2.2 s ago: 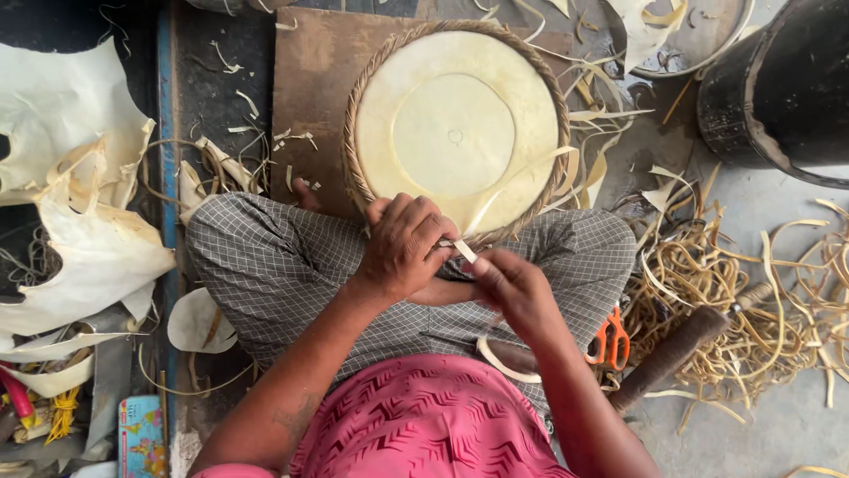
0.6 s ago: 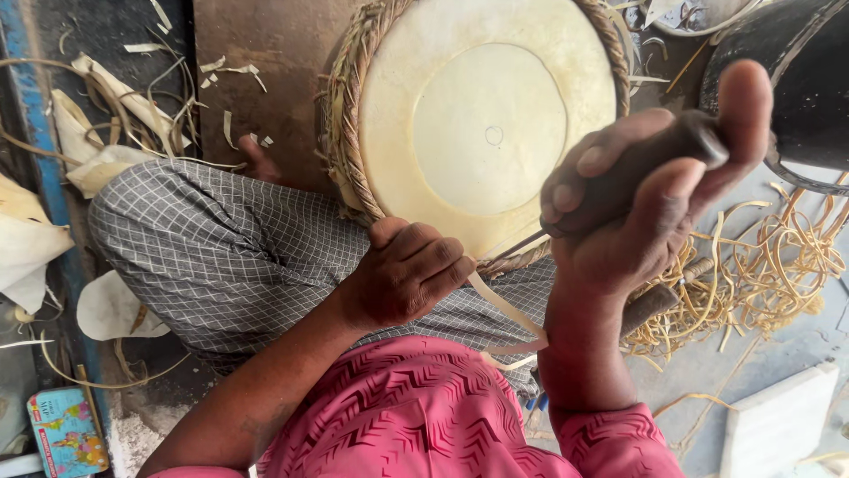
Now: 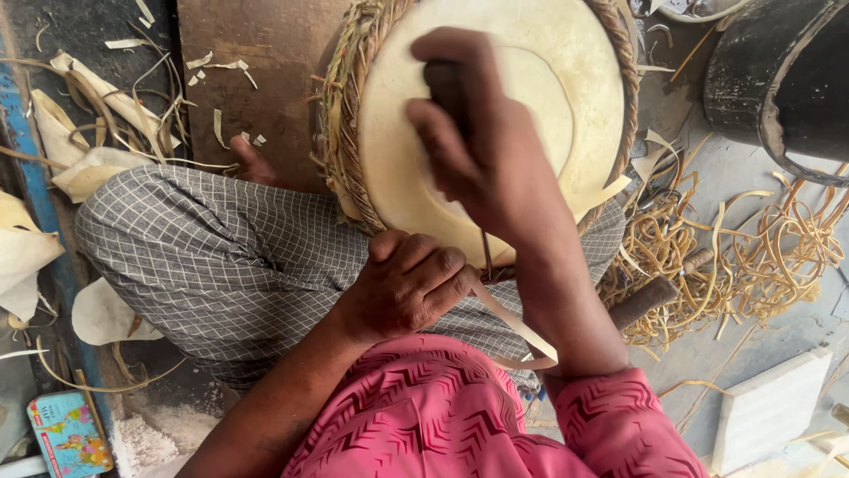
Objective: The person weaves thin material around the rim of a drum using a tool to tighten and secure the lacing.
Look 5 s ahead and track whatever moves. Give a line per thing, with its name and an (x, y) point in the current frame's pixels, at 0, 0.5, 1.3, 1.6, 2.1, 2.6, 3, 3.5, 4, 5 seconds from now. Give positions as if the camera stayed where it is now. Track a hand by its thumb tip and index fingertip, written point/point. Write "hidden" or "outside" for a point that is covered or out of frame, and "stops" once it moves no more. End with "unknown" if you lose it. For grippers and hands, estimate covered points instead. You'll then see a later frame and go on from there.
drum with braided rim: (484, 130) (476, 159) (471, 176) (507, 214) (620, 342) outside outside outside (610, 346) (571, 305)
wooden-handled awl: (458, 126) (648, 364) (557, 374) (540, 372) (483, 358) outside outside outside (525, 440) (503, 389)
pale rawhide lacing strip: (600, 197) (600, 197) (600, 197) (600, 197) (600, 197) (556, 297) (715, 244) (714, 236) (649, 113) (622, 97)
pale rawhide lacing strip: (524, 329) (525, 340) (536, 363) (580, 395) outside stops
left hand: (467, 280)/(466, 272) (465, 285)/(468, 274) (463, 288)/(463, 273) (470, 290)/(468, 275) (504, 279)/(508, 255) (568, 309)/(584, 298) (576, 318)/(554, 303) (588, 426)/(568, 401) (479, 287)/(449, 291) (461, 267)/(445, 278)
right hand: (434, 117)/(448, 77) (632, 332)/(670, 299) (534, 398)/(531, 347) (515, 386)/(524, 337) (469, 368)/(480, 307) (601, 346)/(580, 327) (694, 423)/(695, 422) (563, 375)/(553, 363) (505, 369)/(507, 331) (495, 372)/(470, 334)

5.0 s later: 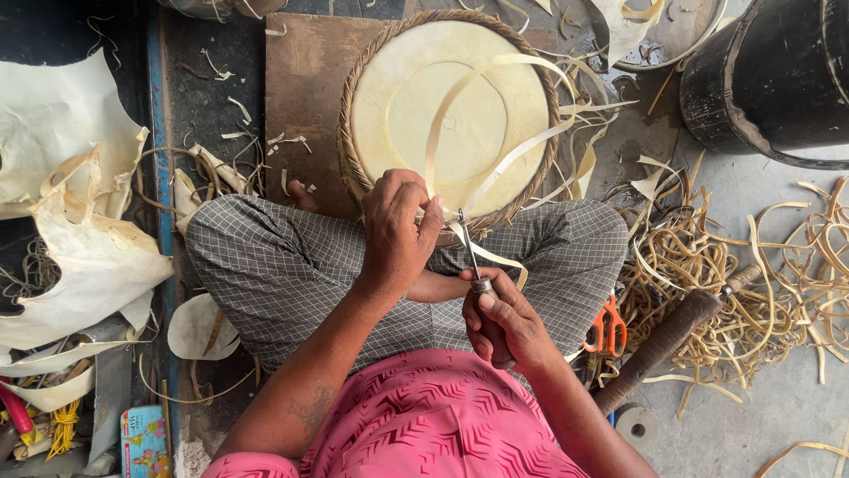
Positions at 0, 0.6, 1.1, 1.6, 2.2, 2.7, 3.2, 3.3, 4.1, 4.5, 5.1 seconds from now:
drum with braided rim: (448, 122) (451, 122) (447, 117) (456, 117) (455, 116) (454, 117) (457, 110) (459, 106) (463, 81) (451, 117) (454, 129)
wooden-handled awl: (484, 295) (482, 294) (567, 356) (523, 347) (523, 347) (523, 347) (523, 347) (523, 347) (523, 347) (529, 343) (562, 208)
pale rawhide lacing strip: (511, 60) (513, 58) (555, 135) (554, 103) (552, 103) (595, 303) (518, 278) (499, 260) (497, 245) (466, 60) (466, 60)
pale rawhide lacing strip: (511, 263) (511, 263) (511, 263) (511, 263) (511, 263) (511, 263) (511, 263) (489, 231) (477, 241) (506, 59) (506, 59)
left hand: (440, 202)/(426, 205) (458, 207)/(442, 211) (462, 223)/(452, 220) (448, 240)/(457, 222) (455, 241)/(456, 224) (455, 240)/(452, 224) (455, 240)/(458, 205) (453, 237)/(459, 203) (467, 242)/(458, 215) (462, 141)/(439, 120) (493, 142)/(475, 99)
right hand: (484, 296)/(465, 275) (478, 295)/(464, 275) (554, 378)/(545, 335) (517, 239)/(513, 244) (480, 250)/(487, 245) (519, 285)/(523, 287) (601, 252)/(594, 242) (517, 240)/(506, 239) (540, 273)/(521, 258) (549, 324)/(533, 317) (566, 238)/(578, 193)

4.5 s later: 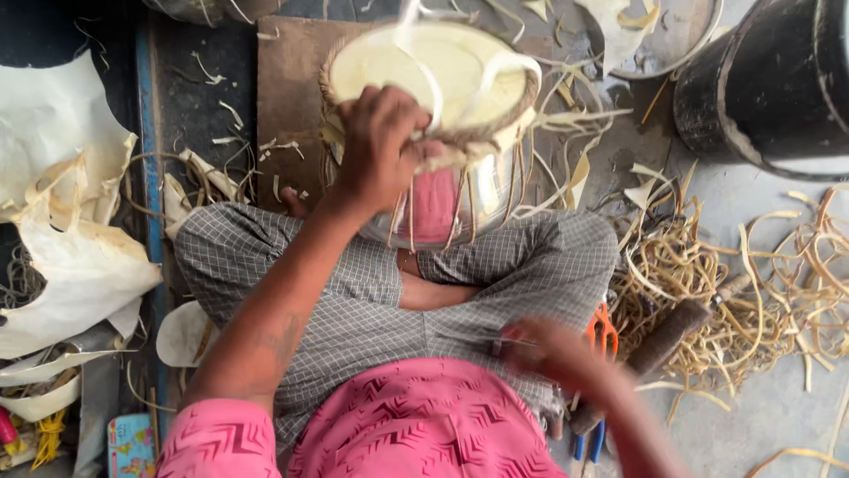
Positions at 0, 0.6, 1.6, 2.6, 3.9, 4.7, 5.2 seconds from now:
drum with braided rim: (431, 130) (435, 143) (422, 136) (423, 122) (422, 148) (438, 142) (429, 141)
wooden-handled awl: (515, 351) (545, 220) (546, 188) (467, 223) (471, 287) (471, 287) (461, 271)
pale rawhide lacing strip: (414, 53) (414, 53) (414, 53) (414, 53) (506, 66) (419, 144) (430, 109)
left hand: (444, 151)/(421, 129) (476, 153)/(457, 109) (513, 166)/(463, 127) (477, 185)/(460, 174) (452, 174)/(439, 171) (484, 223)/(480, 206) (463, 195)/(451, 197)
right hand: (534, 332)/(519, 324) (549, 251)/(561, 206) (564, 208)/(564, 177) (463, 240)/(486, 215) (573, 195)/(567, 192) (479, 221)/(484, 217) (450, 279)/(471, 260)

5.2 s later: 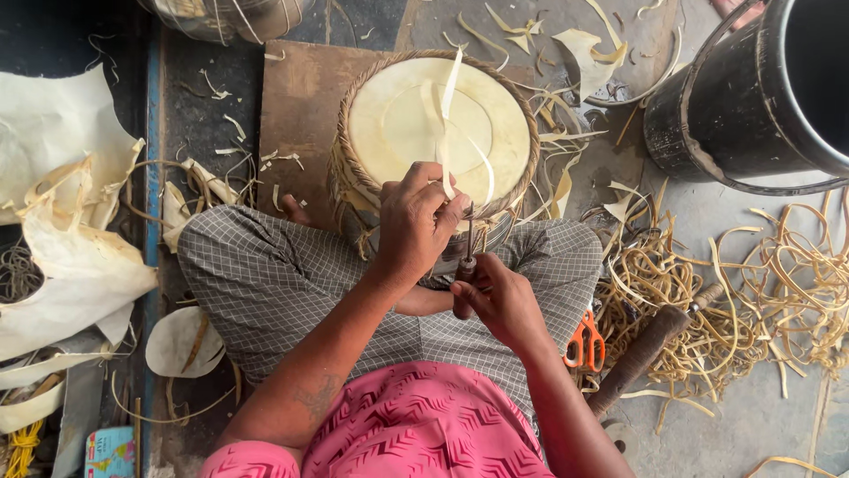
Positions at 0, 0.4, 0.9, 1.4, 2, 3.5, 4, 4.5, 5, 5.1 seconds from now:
drum with braided rim: (435, 153) (434, 152) (429, 139) (450, 146) (454, 162) (432, 142) (447, 128) (498, 167) (472, 146) (482, 135)
wooden-handled awl: (466, 272) (457, 275) (498, 298) (503, 364) hidden (546, 351) (546, 351) (546, 351) (553, 332) (574, 305)
pale rawhide lacing strip: (435, 126) (437, 129) (463, 209) (511, 250) (452, 258) (543, 312) (599, 323) (580, 329) (522, 310) (522, 310)
left hand: (466, 202)/(455, 203) (475, 203)/(458, 205) (455, 185)/(461, 184) (454, 226)/(446, 218) (441, 235)/(429, 224) (416, 141)/(418, 129) (429, 144)/(427, 109) (470, 258)/(486, 246) (469, 233)/(472, 220) (479, 212)/(482, 200)
right hand: (453, 285)/(473, 268) (448, 289)/(470, 278) (482, 316)/(491, 307) (491, 378)/(489, 361) (464, 291)/(472, 274) (520, 330)/(537, 334) (478, 360)/(476, 340) (513, 350)/(518, 344) (523, 368)/(524, 325) (537, 337)/(546, 292)

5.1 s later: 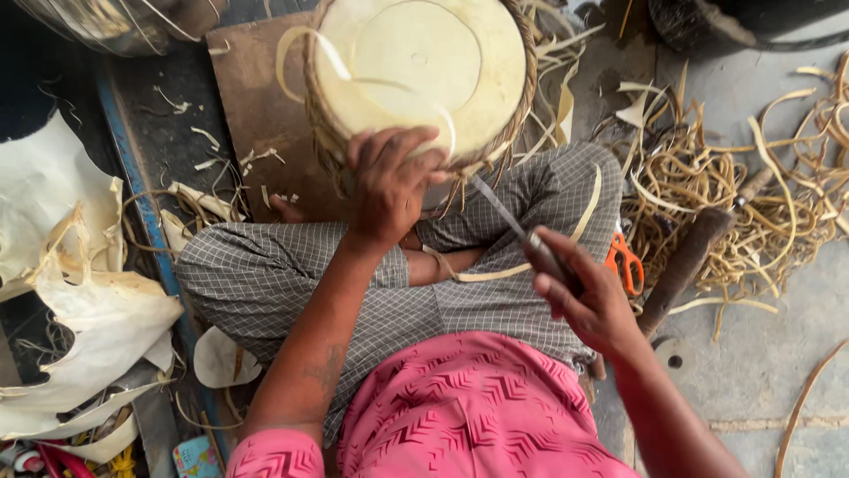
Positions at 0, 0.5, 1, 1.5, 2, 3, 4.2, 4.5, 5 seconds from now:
drum with braided rim: (419, 88) (422, 66) (417, 53) (417, 47) (417, 60) (396, 104) (397, 113) stops
wooden-handled awl: (541, 252) (524, 185) (518, 152) (521, 145) (493, 153) (449, 243) stops
pale rawhide lacing strip: (348, 74) (348, 74) (348, 74) (348, 74) (348, 74) (348, 74) (347, 203) (354, 163) (418, 117)
left hand: (441, 172)/(440, 159) (459, 121)/(448, 98) (471, 91)/(448, 68) (482, 95)/(447, 63) (475, 96)/(441, 71) (435, 194)/(425, 196) (345, 233)/(366, 234) (433, 264)/(442, 244) (449, 236)/(445, 228)
right hand: (536, 286)/(538, 236) (515, 223)/(528, 175) (511, 202)/(523, 149) (513, 200)/(522, 143) (489, 181)/(498, 141) (480, 202)/(468, 183) (455, 296)/(451, 284) (460, 291)/(453, 276) (514, 262)/(516, 249)

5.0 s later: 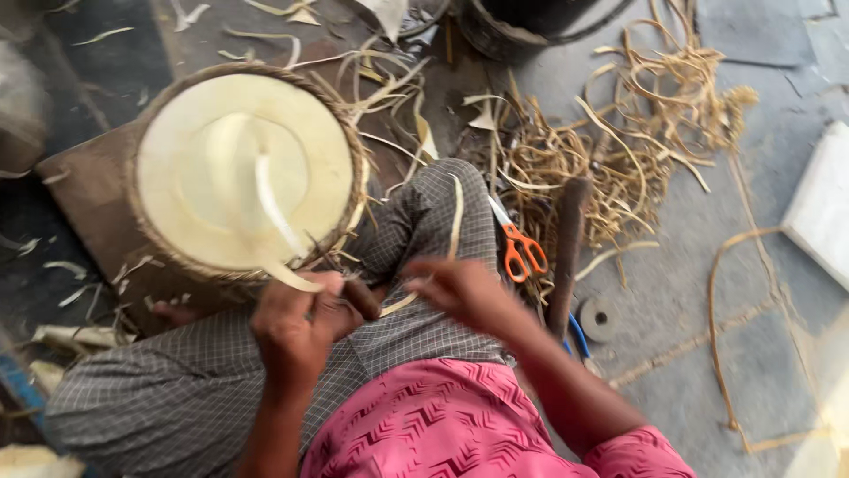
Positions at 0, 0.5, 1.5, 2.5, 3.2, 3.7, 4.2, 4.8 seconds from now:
drum with braided rim: (245, 175) (251, 175) (226, 196) (243, 175) (236, 201) (244, 204) (234, 203) (231, 204)
wooden-handled awl: (356, 292) (356, 292) (356, 292) (409, 405) (317, 421) stops
pale rawhide lacing strip: (245, 186) (209, 182) (175, 141) (339, 221) (326, 283) (364, 348) (363, 341) (346, 344)
left hand: (338, 282)/(333, 276) (316, 253)/(310, 248) (295, 236)/(290, 238) (286, 174)/(276, 165) (327, 266)/(324, 258) (330, 273)/(332, 262) (326, 274)/(331, 259) (339, 281)/(324, 260)
right hand: (416, 284)/(416, 271) (528, 231)/(534, 223) (353, 254)/(348, 223) (438, 346)/(433, 319) (367, 293)/(366, 293) (361, 289)/(371, 271) (344, 274)/(363, 261) (352, 281)/(361, 279)

